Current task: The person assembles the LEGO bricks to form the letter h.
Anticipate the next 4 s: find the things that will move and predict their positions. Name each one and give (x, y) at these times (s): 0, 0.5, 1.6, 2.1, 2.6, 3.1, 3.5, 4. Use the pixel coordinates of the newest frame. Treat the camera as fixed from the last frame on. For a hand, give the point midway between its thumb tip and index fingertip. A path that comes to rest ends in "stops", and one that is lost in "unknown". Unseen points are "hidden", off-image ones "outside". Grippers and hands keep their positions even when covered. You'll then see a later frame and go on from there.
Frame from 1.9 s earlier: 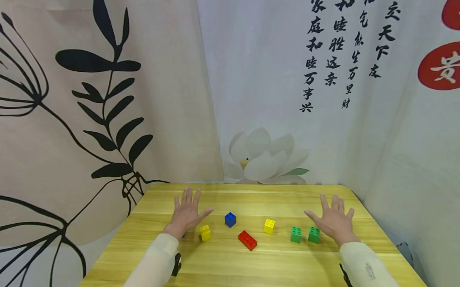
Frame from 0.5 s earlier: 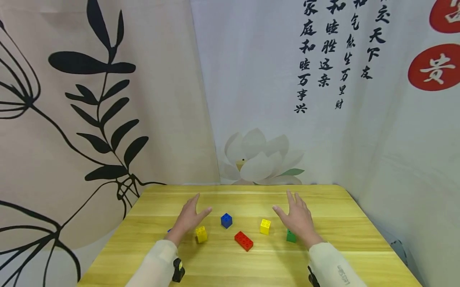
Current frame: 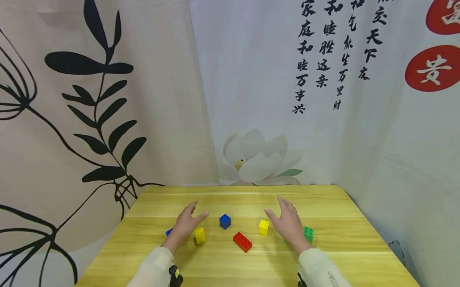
yellow square LEGO brick: (200, 235) (200, 235) (200, 235) (200, 235) (200, 234) (202, 235) (205, 234) (212, 230)
left hand: (198, 206) (198, 214) (194, 229) (194, 233) (194, 233) (196, 233) (201, 231) (208, 228)
right hand: (268, 203) (259, 213) (242, 239) (242, 243) stops

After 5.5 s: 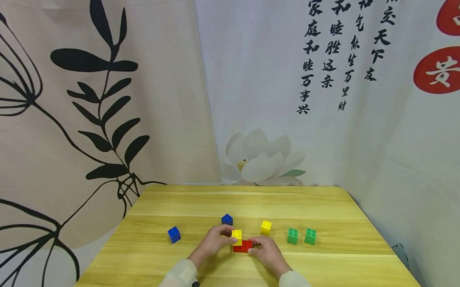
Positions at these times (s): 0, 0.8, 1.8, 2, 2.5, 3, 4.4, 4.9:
yellow square LEGO brick: (237, 237) (231, 245) (230, 248) (230, 248) (230, 249) (229, 250) (227, 254) (227, 254)
blue square LEGO brick: (175, 234) (175, 234) (175, 234) (175, 234) (175, 235) (195, 230) (227, 242) (227, 242)
left hand: (232, 236) (227, 243) (175, 220) (172, 225) (169, 233) (190, 228) (224, 239) (226, 221)
right hand: (243, 246) (247, 240) (227, 245) (227, 246) (227, 247) (226, 248) (224, 249) (238, 238)

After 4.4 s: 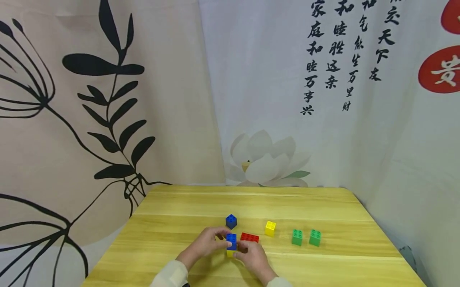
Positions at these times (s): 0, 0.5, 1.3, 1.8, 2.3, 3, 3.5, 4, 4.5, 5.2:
green square LEGO brick: (297, 237) (297, 237) (297, 237) (297, 237) (297, 236) (292, 245) (288, 248) (288, 253) stops
green square LEGO brick: (315, 238) (315, 238) (315, 238) (315, 238) (314, 237) (310, 233) (292, 236) (285, 240) stops
left hand: (228, 239) (230, 221) (276, 227) (290, 233) (291, 233) (286, 245) (282, 248) stops
right hand: (229, 249) (242, 238) (305, 219) (314, 228) (312, 234) (308, 229) (288, 234) (281, 238) stops

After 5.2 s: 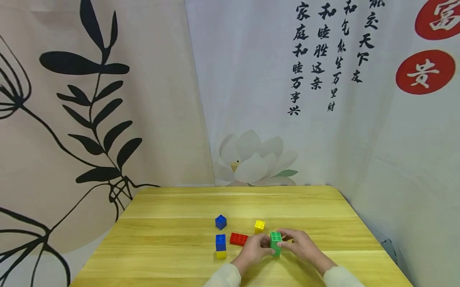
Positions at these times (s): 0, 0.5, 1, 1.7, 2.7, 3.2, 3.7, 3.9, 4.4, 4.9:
yellow square LEGO brick: (221, 255) (221, 255) (221, 255) (221, 255) (221, 255) (221, 255) (221, 254) (221, 254) (224, 252) (234, 250)
long red LEGO brick: (239, 239) (239, 239) (239, 239) (239, 239) (239, 239) (237, 238) (236, 239) (236, 239) (234, 227) (243, 212)
blue square LEGO brick: (221, 242) (221, 242) (221, 242) (221, 242) (221, 242) (221, 242) (221, 242) (221, 241) (224, 240) (234, 238)
left hand: (270, 247) (268, 245) (264, 230) (234, 206) (214, 219) (212, 229) (216, 239) (217, 240) (219, 239) (229, 236)
right hand: (271, 237) (270, 238) (271, 235) (261, 213) (237, 233) (240, 238) (239, 242) (238, 242) (236, 231) (246, 215)

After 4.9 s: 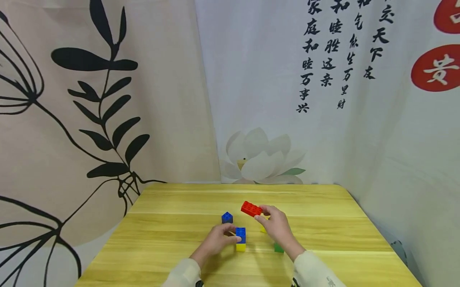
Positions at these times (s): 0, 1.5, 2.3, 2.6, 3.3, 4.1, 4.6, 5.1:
yellow square LEGO brick: (241, 248) (265, 246) (266, 246) (266, 246) (266, 246) (266, 246) (266, 246) (261, 246)
long red LEGO brick: (252, 210) (272, 226) (272, 227) (272, 228) (271, 229) (272, 228) (272, 228) (267, 229)
blue square LEGO brick: (241, 235) (266, 237) (266, 238) (266, 238) (266, 238) (266, 238) (266, 239) (262, 239)
left hand: (236, 234) (260, 226) (262, 226) (262, 227) (263, 229) (265, 229) (264, 229) (259, 229)
right hand: (253, 213) (272, 225) (272, 228) (272, 228) (276, 235) (272, 228) (272, 228) (267, 228)

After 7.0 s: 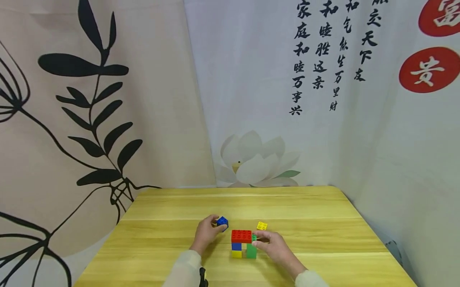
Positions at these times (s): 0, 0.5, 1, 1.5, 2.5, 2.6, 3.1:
blue square LEGO brick: (223, 223) (221, 222) (220, 219) (230, 221) (235, 230) stops
left hand: (218, 221) (217, 221) (214, 217) (224, 219) (231, 228) stops
right hand: (248, 238) (248, 238) (248, 238) (248, 238) (247, 238) (247, 237) (258, 226)

